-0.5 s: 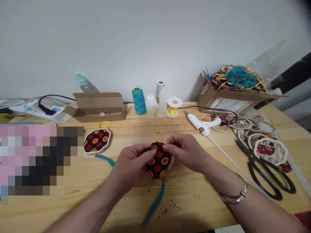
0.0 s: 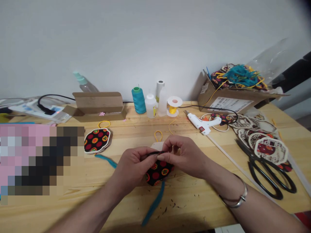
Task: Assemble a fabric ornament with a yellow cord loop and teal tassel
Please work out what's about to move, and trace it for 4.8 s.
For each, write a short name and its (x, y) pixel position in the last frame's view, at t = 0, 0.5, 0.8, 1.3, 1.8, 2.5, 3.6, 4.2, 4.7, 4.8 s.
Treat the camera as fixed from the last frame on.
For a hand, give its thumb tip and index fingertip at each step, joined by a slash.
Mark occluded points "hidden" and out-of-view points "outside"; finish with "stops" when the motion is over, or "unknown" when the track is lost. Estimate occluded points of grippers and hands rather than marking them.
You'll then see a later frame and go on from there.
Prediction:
black fabric piece with red and yellow dots: (158, 169) (158, 166) (158, 168) (157, 169) (157, 170) (155, 167) (157, 168) (156, 167) (158, 169) (160, 161)
right hand: (160, 155)/(164, 155) (162, 149)/(162, 153) (162, 150)/(161, 154) (163, 151)/(159, 150) (163, 157)/(161, 156) (173, 139)/(167, 136) (165, 152)/(163, 153) (180, 127)/(180, 134) (163, 149)/(161, 152) (167, 145)/(166, 150)

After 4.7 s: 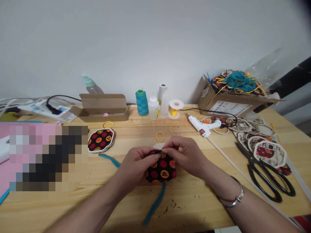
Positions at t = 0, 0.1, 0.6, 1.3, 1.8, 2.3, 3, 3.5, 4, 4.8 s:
black fabric piece with red and yellow dots: (160, 168) (162, 161) (164, 167) (162, 167) (163, 161) (165, 162) (165, 159) (164, 164) (164, 170) (162, 161)
left hand: (162, 154)/(166, 152) (161, 153)/(165, 151) (163, 155)/(167, 155) (161, 152)/(164, 152) (158, 152)/(163, 147) (160, 151)/(164, 146) (152, 143)/(163, 152) (160, 150)/(166, 151) (161, 156)/(166, 160) (156, 149)/(159, 151)
right hand: (165, 150)/(163, 152) (169, 146)/(168, 150) (166, 149)/(167, 153) (166, 147)/(168, 156) (170, 140)/(167, 146) (167, 146)/(167, 150) (167, 144)/(169, 149) (168, 151)/(163, 148) (167, 153)/(164, 158) outside

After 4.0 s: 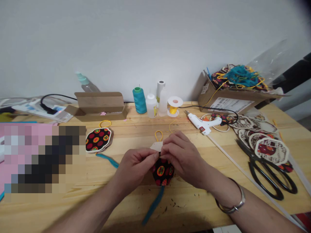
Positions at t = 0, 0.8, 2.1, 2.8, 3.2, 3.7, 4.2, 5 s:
black fabric piece with red and yellow dots: (163, 170) (160, 160) (162, 166) (162, 172) (161, 173) (161, 175) stops
left hand: (159, 155)/(165, 160) (154, 148)/(158, 151) (159, 152)/(162, 151) (161, 155)/(167, 152) (162, 157)/(168, 153) (163, 159)/(171, 157) (162, 159)/(170, 158) (163, 158)/(169, 155)
right hand: (165, 152)/(163, 158) outside (168, 150)/(164, 142) (166, 155)/(162, 152) (166, 157)/(163, 155) (166, 159)/(163, 158) (166, 157)/(165, 159) (165, 156)/(162, 156)

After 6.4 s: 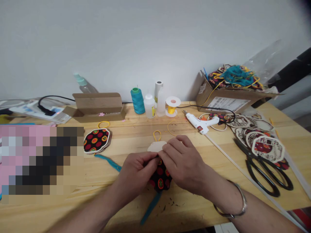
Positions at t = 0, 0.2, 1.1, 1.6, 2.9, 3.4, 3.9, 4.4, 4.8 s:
black fabric piece with red and yellow dots: (160, 175) (161, 175) (160, 168) (160, 173) (158, 169) (159, 169) (159, 171) (160, 168) (158, 159)
left hand: (161, 159)/(169, 156) (161, 159)/(169, 156) (158, 153)/(162, 149) (160, 156)/(165, 153) (157, 151)/(163, 150) (158, 155)/(163, 151) (160, 156)/(167, 150) (159, 153)/(163, 148) (153, 146)/(159, 143)
right hand: (163, 159)/(163, 161) (164, 157)/(162, 158) (168, 144)/(165, 148) (164, 150)/(163, 154) (165, 150)/(165, 155) (165, 146)/(162, 146) (164, 152)/(162, 154) (177, 136)/(177, 141) (173, 137)/(168, 133)

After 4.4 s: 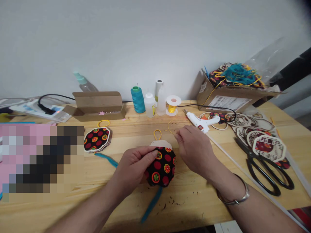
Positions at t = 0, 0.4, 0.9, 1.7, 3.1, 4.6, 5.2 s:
black fabric piece with red and yellow dots: (160, 167) (158, 158) (161, 161) (135, 139) (143, 179) (136, 171) (136, 171)
translucent glue squeeze bottle: (161, 104) (161, 104) (161, 104) (161, 104) (168, 103) (199, 130) (188, 128)
left hand: (159, 152)/(164, 147) (153, 145)/(159, 142) (159, 152)/(162, 144) (133, 130)/(139, 132) (151, 154)/(143, 164) (148, 148)/(148, 146) (147, 147)/(148, 147)
right hand: (177, 135)/(177, 140) (174, 136)/(168, 132) (168, 145)/(166, 144) (178, 124)/(180, 133) (169, 95)/(189, 66) (179, 130)/(179, 117) (174, 133)/(175, 128)

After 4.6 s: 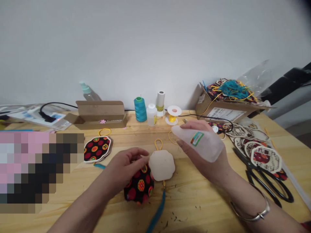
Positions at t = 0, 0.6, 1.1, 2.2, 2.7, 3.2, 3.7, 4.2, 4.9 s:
black fabric piece with red and yellow dots: (139, 184) (139, 184) (151, 193) stops
translucent glue squeeze bottle: (202, 142) (191, 139) (181, 144) (181, 140) (184, 138) (178, 142) (184, 139) (186, 137) (180, 143)
left hand: (151, 159)/(151, 157) (150, 158)/(151, 158) (164, 181)/(169, 177) (162, 180)/(166, 175) stops
right hand: (183, 142)/(183, 129) (178, 145)/(178, 139) (170, 152)/(171, 149) (170, 148)/(173, 147) (174, 147)/(178, 147) (168, 151)/(171, 150) (173, 147)/(177, 147) (175, 147)/(178, 146) (169, 150)/(172, 150)

